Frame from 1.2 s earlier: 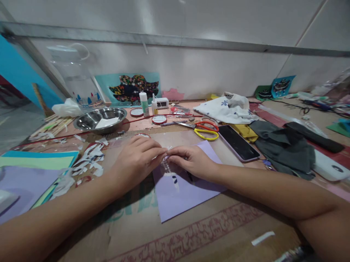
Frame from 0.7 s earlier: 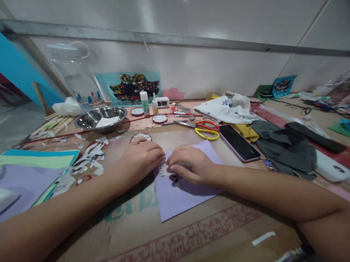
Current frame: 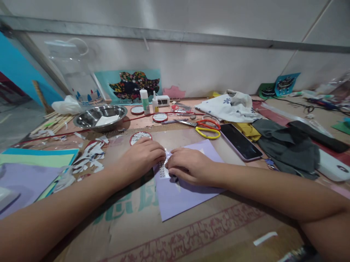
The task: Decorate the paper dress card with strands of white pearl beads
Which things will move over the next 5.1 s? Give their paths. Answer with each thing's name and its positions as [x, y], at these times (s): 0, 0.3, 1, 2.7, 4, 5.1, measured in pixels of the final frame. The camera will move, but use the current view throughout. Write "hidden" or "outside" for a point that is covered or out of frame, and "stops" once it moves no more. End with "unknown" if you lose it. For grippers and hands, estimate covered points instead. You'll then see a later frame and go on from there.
scissors with yellow and red handles: [200, 127] [200, 127] [200, 127] hidden [200, 150] [199, 130]

